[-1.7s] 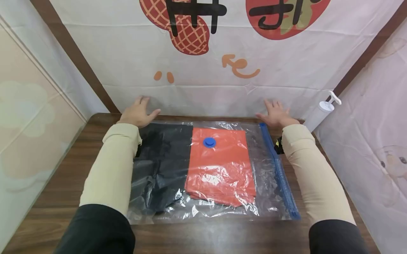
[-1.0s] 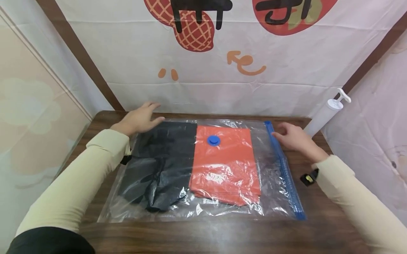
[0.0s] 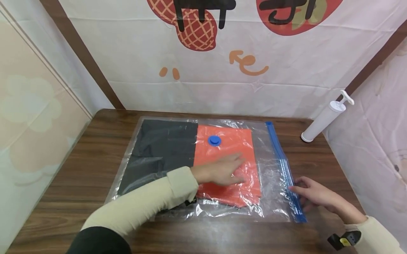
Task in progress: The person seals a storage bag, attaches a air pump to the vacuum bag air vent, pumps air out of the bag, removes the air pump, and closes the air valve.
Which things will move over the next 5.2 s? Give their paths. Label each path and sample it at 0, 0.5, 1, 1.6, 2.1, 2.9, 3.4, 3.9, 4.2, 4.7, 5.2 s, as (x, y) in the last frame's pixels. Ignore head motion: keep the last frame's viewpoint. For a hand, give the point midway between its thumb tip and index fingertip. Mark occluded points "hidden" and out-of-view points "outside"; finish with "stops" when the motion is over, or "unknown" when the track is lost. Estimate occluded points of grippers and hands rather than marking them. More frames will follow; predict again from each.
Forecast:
left hand: (238, 168) (240, 181) (239, 180) (237, 174) (232, 160) (219, 149) (218, 146) (217, 147) (214, 147) stops
right hand: (284, 185) (278, 188) (276, 176) (250, 156) (242, 148) (222, 145) (224, 144) stops

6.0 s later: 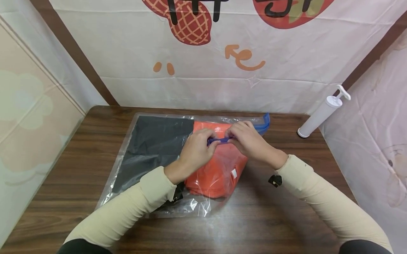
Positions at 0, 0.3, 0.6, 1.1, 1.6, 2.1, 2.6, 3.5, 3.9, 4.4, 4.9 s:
right hand: (219, 140) (221, 141) (220, 141) (220, 143) (222, 142) (222, 144) (221, 144) (224, 142) (226, 141) stops

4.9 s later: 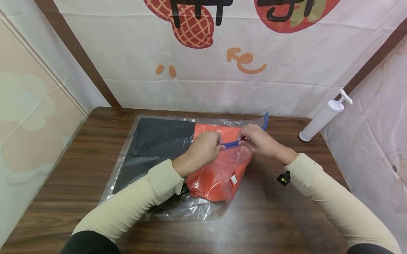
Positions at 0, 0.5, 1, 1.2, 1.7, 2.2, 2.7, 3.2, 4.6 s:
right hand: (230, 142) (233, 141) (234, 139) (235, 137) (236, 136) (238, 134) (239, 133) (242, 132) (246, 130)

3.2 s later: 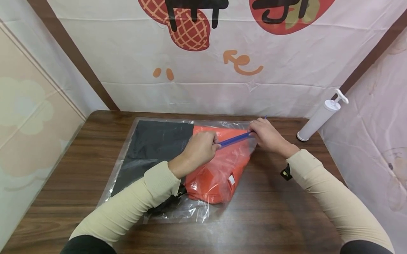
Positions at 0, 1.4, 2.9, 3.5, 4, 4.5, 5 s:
left hand: (211, 146) (208, 146) (208, 146) (205, 147) (208, 150) (234, 134) (234, 134)
right hand: (240, 133) (244, 131) (249, 129) (251, 129) (246, 130) stops

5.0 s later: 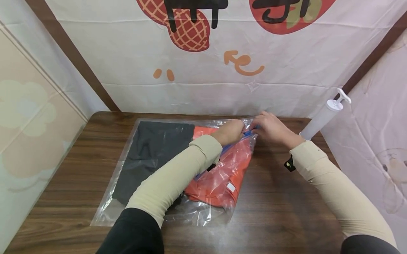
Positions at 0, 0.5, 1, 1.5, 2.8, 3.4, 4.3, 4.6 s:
right hand: (244, 131) (244, 128) (244, 127) (244, 124) (250, 121) (252, 120) (255, 116) (254, 115)

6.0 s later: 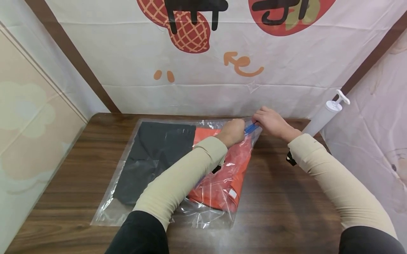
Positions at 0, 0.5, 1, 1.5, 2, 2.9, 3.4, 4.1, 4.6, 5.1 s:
left hand: (234, 133) (232, 131) (236, 131) (236, 124) (213, 131) (162, 149) (160, 147) (147, 169) unknown
right hand: (247, 123) (251, 118) (247, 131) (247, 129) (256, 137) (266, 137) (267, 140) (248, 172) (247, 168) (247, 166)

